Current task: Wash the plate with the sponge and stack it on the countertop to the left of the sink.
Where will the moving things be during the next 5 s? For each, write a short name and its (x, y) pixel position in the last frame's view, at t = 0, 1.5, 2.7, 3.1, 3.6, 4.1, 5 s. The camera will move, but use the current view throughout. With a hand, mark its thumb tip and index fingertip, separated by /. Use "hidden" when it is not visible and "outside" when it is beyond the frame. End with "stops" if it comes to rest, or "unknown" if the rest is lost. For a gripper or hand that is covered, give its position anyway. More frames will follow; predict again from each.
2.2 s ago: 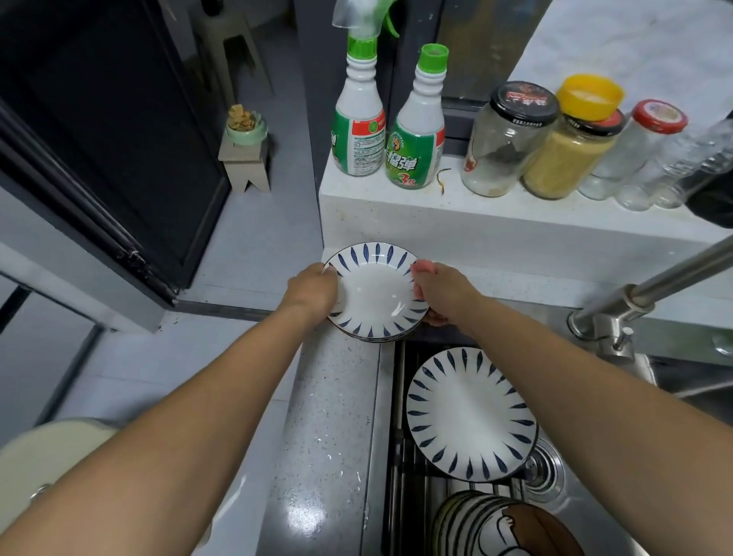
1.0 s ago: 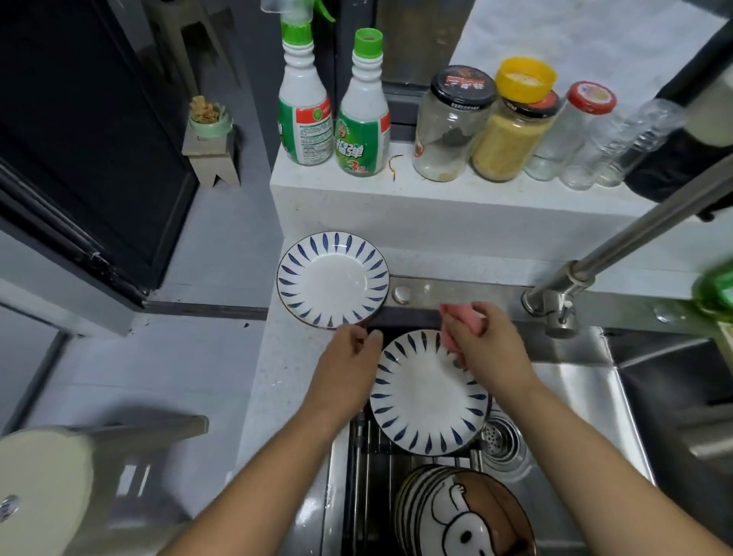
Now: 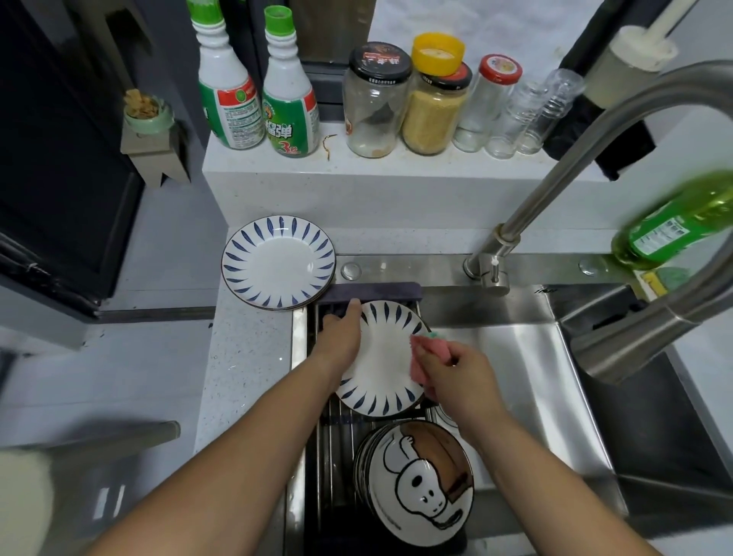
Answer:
white plate with blue petal rim: (384, 358) (394, 369) outside outside outside outside outside
pink and green sponge cloth: (428, 357) (476, 370) outside outside outside outside outside
left hand: (356, 293)/(343, 313) (332, 313)/(362, 324) outside outside outside outside outside
right hand: (413, 340)/(410, 355) (465, 360)/(452, 352) outside outside outside outside outside

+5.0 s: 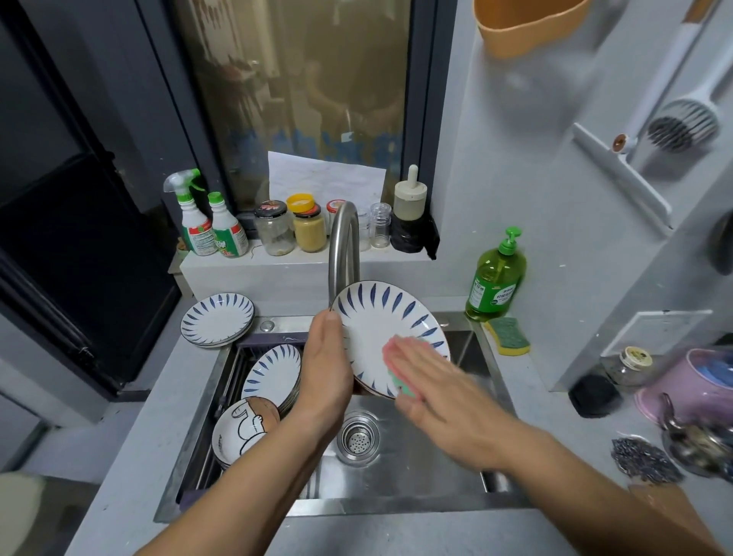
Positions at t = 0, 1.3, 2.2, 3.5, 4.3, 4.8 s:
white plate with blue petal rim: (389, 339) (400, 377) (402, 367) (411, 351) (402, 325) (395, 321)
pink and green sponge cloth: (400, 365) (482, 315) (416, 319) (478, 324) (464, 300) (460, 315)
left hand: (331, 318)/(354, 328) (385, 374)/(366, 356) (398, 368)/(378, 346) (396, 327)/(380, 319) (381, 315)/(376, 303) (381, 324)/(382, 316)
right hand: (401, 391)/(386, 342) (479, 306)/(487, 286) (403, 324)/(390, 300) (434, 339)/(448, 291) (461, 308)/(467, 281) (438, 305)/(459, 282)

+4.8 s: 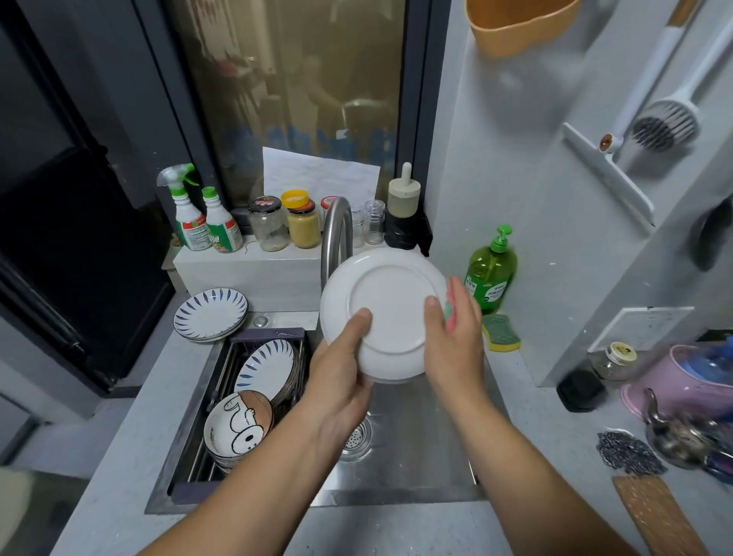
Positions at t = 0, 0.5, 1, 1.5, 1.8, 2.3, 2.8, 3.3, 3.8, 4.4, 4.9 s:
white plate with blue petal rim: (386, 314) (401, 352) (383, 334) (379, 296) (322, 252) (184, 268) (201, 307) (202, 305) (207, 310) stops
pink and green sponge cloth: (449, 308) (438, 295) (438, 305) (451, 342) (386, 288) (232, 282) (244, 298) (231, 291) (236, 294) (269, 311) (296, 352)
left hand: (371, 316)/(373, 309) (372, 325)/(372, 316) (363, 326)/(358, 317) (358, 296)/(338, 268) (283, 255)/(271, 225) (132, 252)/(150, 250) (166, 293)/(183, 294) (172, 291)/(186, 295) (176, 297)/(178, 295) (177, 308)/(177, 310) (241, 353)/(242, 372)
right hand: (428, 299)/(448, 277) (413, 299)/(406, 274) (433, 318)/(431, 292) (441, 267)/(412, 286) (381, 210)/(357, 252) (232, 229)/(226, 246) (225, 289)/(232, 293) (217, 288)/(225, 299) (237, 295)/(233, 295) (258, 310)/(258, 304) (276, 355)/(292, 345)

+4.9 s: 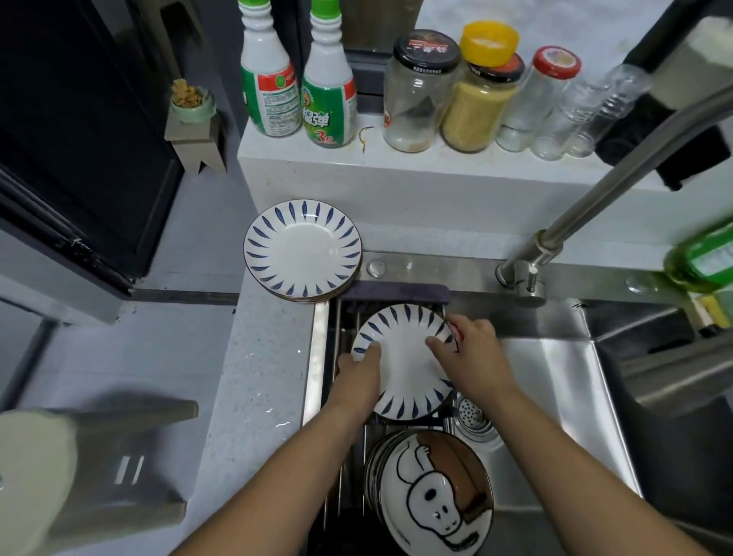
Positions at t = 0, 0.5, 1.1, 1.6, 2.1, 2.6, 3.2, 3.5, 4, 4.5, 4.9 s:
white plate with blue petal rim: (404, 361) (404, 361) (408, 359) (418, 353) (516, 476) outside outside outside outside outside outside
pink and green sponge cloth: (455, 334) (451, 336) (462, 337) (502, 341) outside outside outside outside outside outside outside
left hand: (379, 336)/(361, 349) (375, 339)/(369, 352) (380, 329)/(372, 342) (354, 318)/(382, 323) (413, 404)/(454, 415) outside outside outside outside outside outside
right hand: (427, 339)/(440, 318) (428, 339)/(441, 317) (433, 330)/(446, 313) (480, 325)/(468, 319) (629, 482)/(623, 487) outside outside outside outside outside outside

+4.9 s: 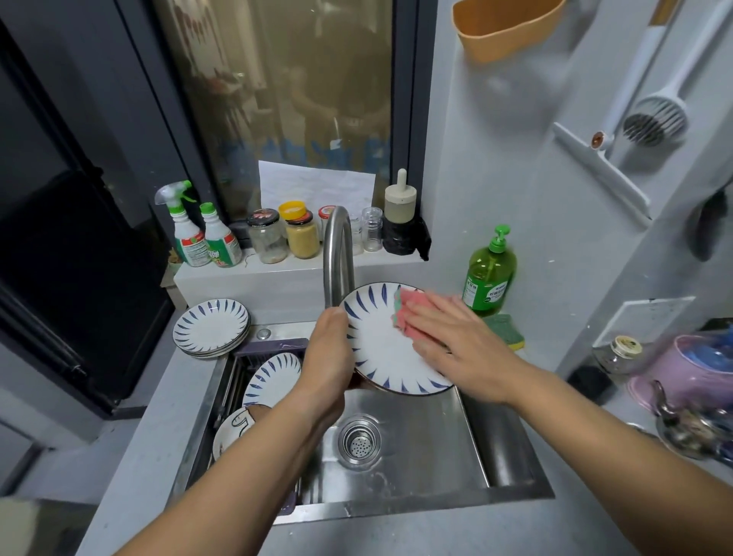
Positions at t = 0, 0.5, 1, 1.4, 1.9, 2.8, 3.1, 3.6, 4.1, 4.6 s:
white plate with blue petal rim: (399, 338) (401, 363) (418, 381) (399, 374) (390, 361) (383, 271) (391, 292) (371, 289) (351, 319) (355, 328)
pink and green sponge cloth: (411, 312) (415, 368) (448, 327) (473, 306) (367, 323) (446, 286) (455, 265) (431, 291) (455, 302) hidden
left hand: (342, 316)/(363, 318) (368, 348)/(387, 350) (400, 363)/(377, 350) (386, 364)/(359, 355) (394, 357)/(362, 343) (362, 270)/(349, 269) (370, 275)/(359, 271) (350, 263)/(341, 259) (336, 297)/(318, 292) (340, 307)/(323, 306)
right hand: (414, 336)/(395, 315) (404, 390)/(394, 360) (434, 346)/(430, 322) (465, 298)/(470, 280) (374, 322)/(358, 306) (418, 293)/(452, 253) (431, 281)/(438, 239) (412, 293)/(427, 263) (438, 292)/(432, 311) (441, 303)/(436, 326)

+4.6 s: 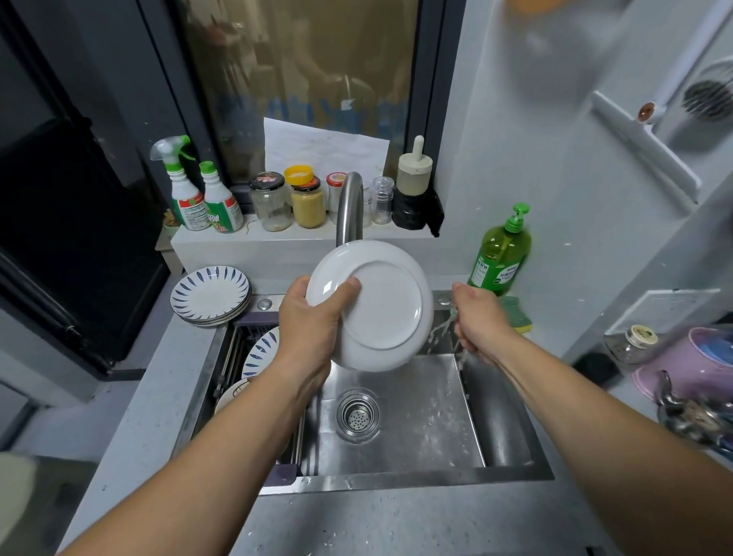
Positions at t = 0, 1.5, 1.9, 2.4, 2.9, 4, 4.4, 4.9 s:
white plate with blue petal rim: (370, 305) (421, 311) (393, 300) (366, 329) (243, 300) (201, 288) (200, 285) (205, 293)
pink and green sponge cloth: hidden (467, 249) (445, 310) (394, 281) (229, 256) (238, 266) (238, 267) (230, 276)
left hand: (355, 282)/(337, 280) (395, 275)/(379, 276) (369, 275)/(356, 279) (342, 303)/(329, 299) (196, 282)/(209, 274) (156, 265)/(184, 273) (179, 268)/(184, 269) (181, 277)/(181, 274)
right hand: (458, 283)/(452, 306) (439, 263)/(435, 229) (429, 322)/(447, 284) (381, 316)/(370, 274) (198, 302)/(200, 259) (229, 267)/(233, 266) (227, 266)/(232, 268) (223, 273)/(229, 271)

